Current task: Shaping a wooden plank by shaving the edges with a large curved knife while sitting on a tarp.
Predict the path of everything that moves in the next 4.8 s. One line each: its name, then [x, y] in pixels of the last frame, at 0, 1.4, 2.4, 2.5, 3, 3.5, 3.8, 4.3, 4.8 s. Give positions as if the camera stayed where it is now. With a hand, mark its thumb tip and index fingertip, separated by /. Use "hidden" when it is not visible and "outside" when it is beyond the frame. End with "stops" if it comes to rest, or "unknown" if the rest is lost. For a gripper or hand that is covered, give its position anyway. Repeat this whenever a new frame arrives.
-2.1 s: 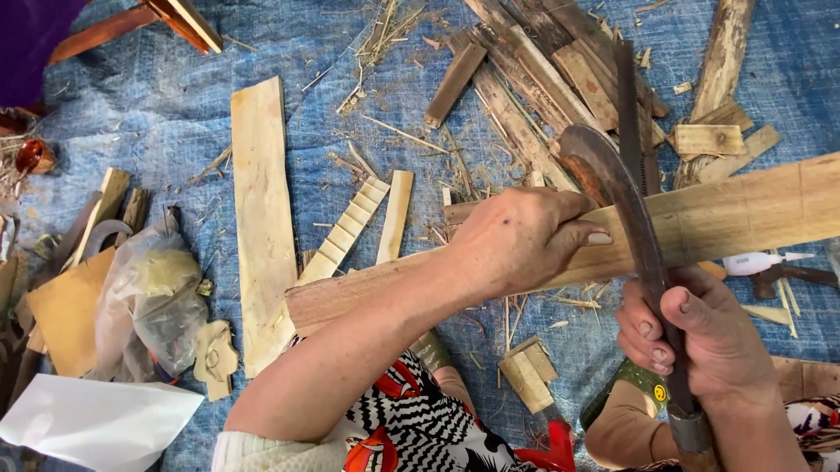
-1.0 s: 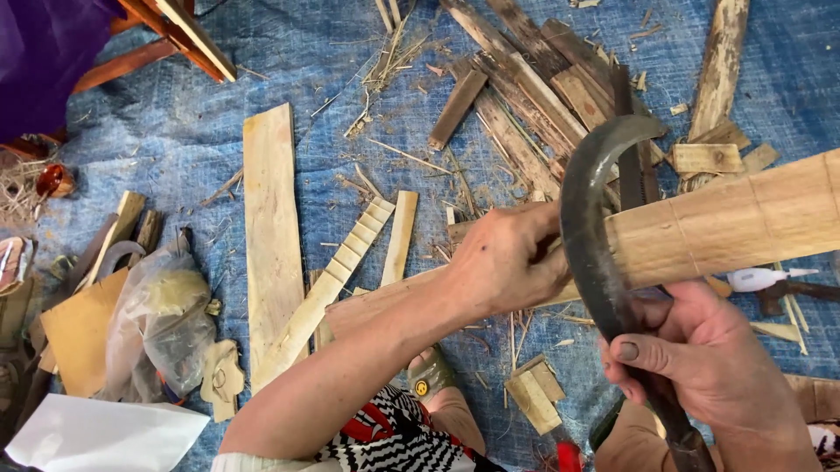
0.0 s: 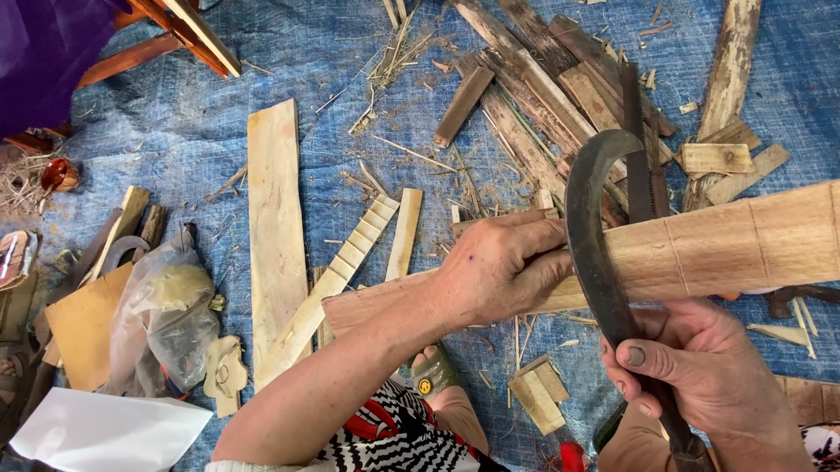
large curved knife: [606, 299] [602, 301] [664, 289] [667, 287] [655, 283] stops
long wooden plank with scored cross lines: [614, 261] [607, 272] [598, 254] [594, 258] [594, 262] stops
left hand: [570, 264]/[578, 245] [564, 282]/[568, 265] [574, 262]/[579, 224] [574, 262]/[580, 221] [577, 269]/[588, 224] [577, 268]/[586, 227] [577, 271]/[587, 226] stops
right hand: [623, 350]/[611, 330] [618, 344]/[606, 321] [734, 341]/[639, 284] [714, 336]/[635, 267] [676, 319]/[625, 273] [670, 313]/[630, 283] [677, 318]/[632, 277] [677, 316]/[633, 279] [672, 320]/[635, 290]

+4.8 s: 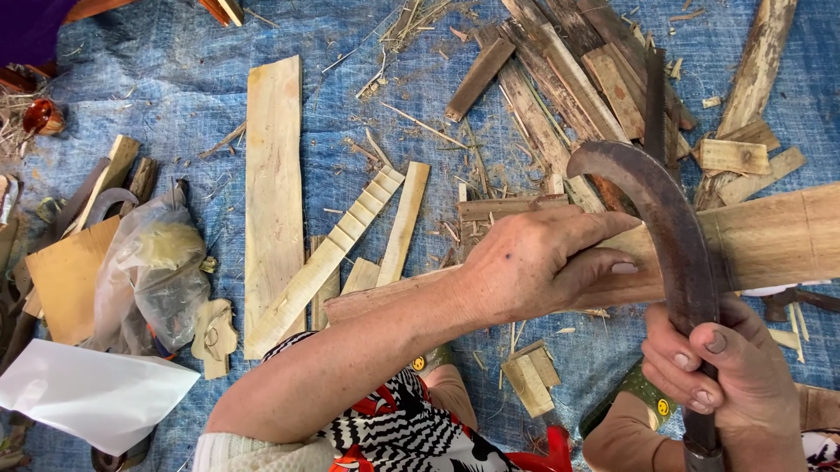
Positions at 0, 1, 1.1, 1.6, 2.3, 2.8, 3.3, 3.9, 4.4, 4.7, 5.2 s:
large curved knife: [692, 286] [703, 284] [706, 283] [708, 287] [703, 288] [707, 289] [702, 289] [695, 290] [695, 286] [714, 281] [656, 300]
long wooden plank with scored cross lines: [627, 262] [632, 261] [634, 259] [625, 249] [624, 248] [623, 245] [624, 245] [624, 252] [632, 274] [641, 273] [627, 253]
left hand: [609, 272]/[625, 223] [625, 264]/[641, 213] [623, 260]/[638, 214] [615, 255]/[627, 206] [619, 255]/[629, 207] [618, 252]/[629, 203] [616, 253]/[629, 206] [612, 257]/[629, 215] [620, 277]/[645, 231] [633, 273]/[648, 225] [609, 260]/[619, 218]
right hand: [706, 326]/[663, 290] [722, 318]/[664, 269] [729, 321]/[671, 270] [721, 326]/[673, 261] [720, 329]/[672, 266] [721, 331]/[672, 270] [716, 332]/[671, 265] [706, 336]/[667, 282] [707, 326]/[666, 270] [731, 325]/[677, 270] [683, 355]/[660, 319]

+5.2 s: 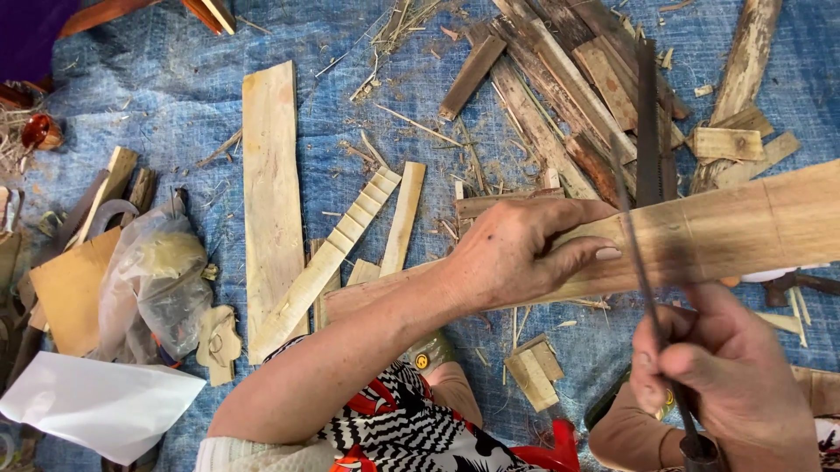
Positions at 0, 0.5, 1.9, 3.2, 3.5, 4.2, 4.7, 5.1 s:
large curved knife: [648, 295] [617, 306] [618, 308] [742, 298] [750, 295] [733, 295] stops
long wooden plank with scored cross lines: [617, 249] [631, 262] [631, 279] [621, 254] [634, 263] stops
left hand: [599, 256]/[608, 214] [588, 264]/[585, 250] [588, 283]/[598, 260] [603, 273]/[596, 228] [614, 281]/[591, 251] [620, 281]/[590, 259] [619, 281]/[589, 265] [620, 282]/[577, 267]
right hand: [676, 349]/[654, 314] [636, 359]/[628, 330] [638, 361]/[625, 323] [818, 359]/[699, 254] [787, 341]/[700, 253] [762, 331]/[689, 254] stops

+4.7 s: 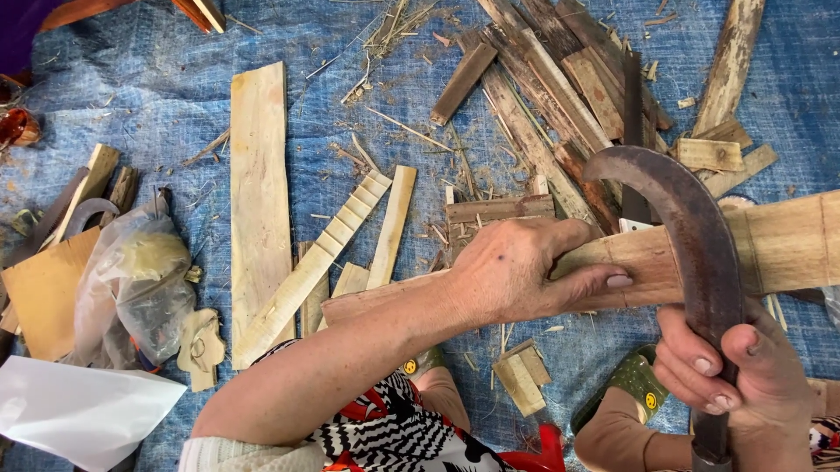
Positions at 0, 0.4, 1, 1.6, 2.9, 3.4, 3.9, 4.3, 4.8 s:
left hand: [610, 282]/[580, 266] [611, 282]/[569, 268] [612, 286]/[577, 268] [609, 289]/[569, 273] [608, 288]/[562, 271] [610, 294]/[567, 276] [606, 292]/[570, 269] [605, 286]/[565, 268] [603, 279]/[559, 262]
right hand: [743, 326]/[671, 255] [743, 330]/[675, 258] [730, 331]/[677, 264] [744, 337]/[675, 268] [720, 335]/[676, 272] [714, 336]/[672, 281] [749, 327]/[675, 264] [741, 333]/[678, 272] [740, 332]/[675, 261]

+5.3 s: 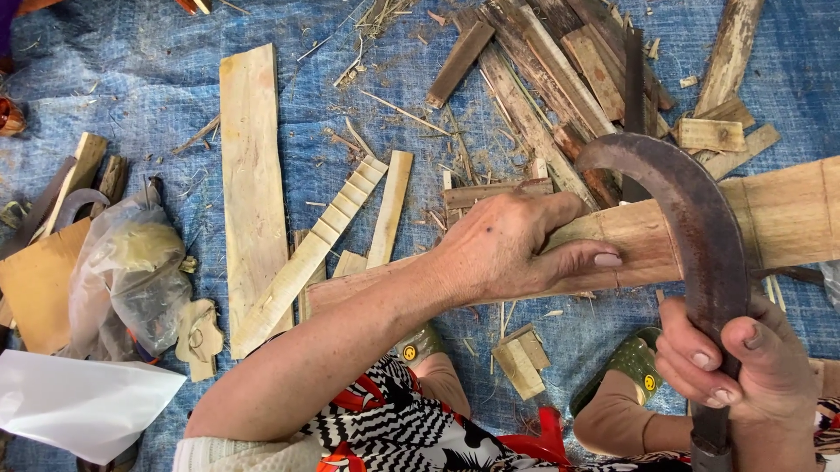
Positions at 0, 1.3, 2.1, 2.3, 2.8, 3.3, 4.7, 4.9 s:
large curved knife: [717, 283] [628, 294] [729, 296] [748, 290] [737, 287] stops
long wooden plank with scored cross lines: [614, 245] [616, 259] [614, 247] [621, 255] [623, 264] stops
left hand: [607, 267]/[557, 252] [599, 270]/[578, 235] [582, 256]/[536, 244] [592, 265]/[543, 259] [592, 275]/[546, 261] stops
right hand: [737, 322]/[681, 260] [640, 344]/[630, 345] [796, 330]/[693, 269] [830, 314]/[700, 255] [806, 303]/[690, 246] [798, 296]/[681, 251] [790, 294]/[683, 249] [786, 294]/[683, 246]

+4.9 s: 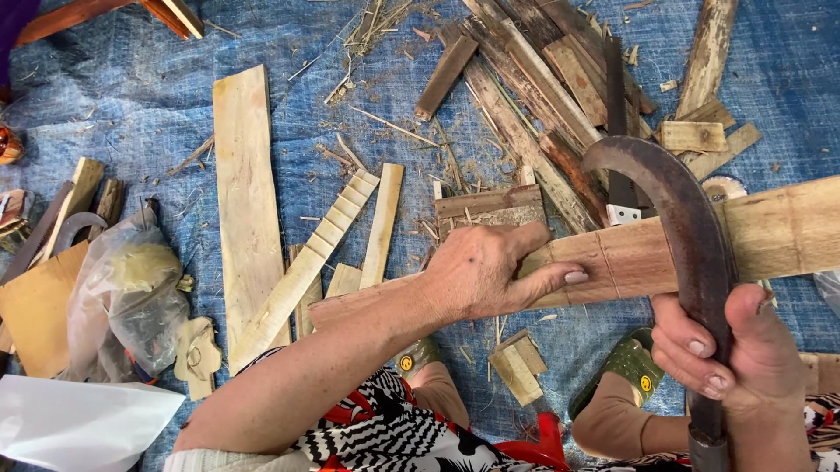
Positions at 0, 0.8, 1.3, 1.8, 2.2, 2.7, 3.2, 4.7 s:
large curved knife: [705, 278] [615, 297] [598, 295] [596, 291] [596, 288] [595, 285] [593, 282] [649, 294]
long wooden plank with scored cross lines: [600, 264] [602, 266] [579, 258] [580, 253] [581, 251] [580, 254] [580, 257] [587, 248]
left hand: [575, 276]/[527, 265] [588, 255]/[584, 255] [563, 249]/[561, 234] [562, 243]/[552, 234] [564, 240]/[552, 235] [562, 247]/[554, 234] [562, 247]/[551, 240] [566, 244]/[542, 238]
right hand: [754, 287]/[660, 244] [625, 342]/[619, 335] [614, 338]/[604, 330] [608, 326]/[595, 320] [607, 322]/[593, 316] [606, 319]/[595, 316] [605, 320]/[595, 314] [691, 320]/[630, 265]

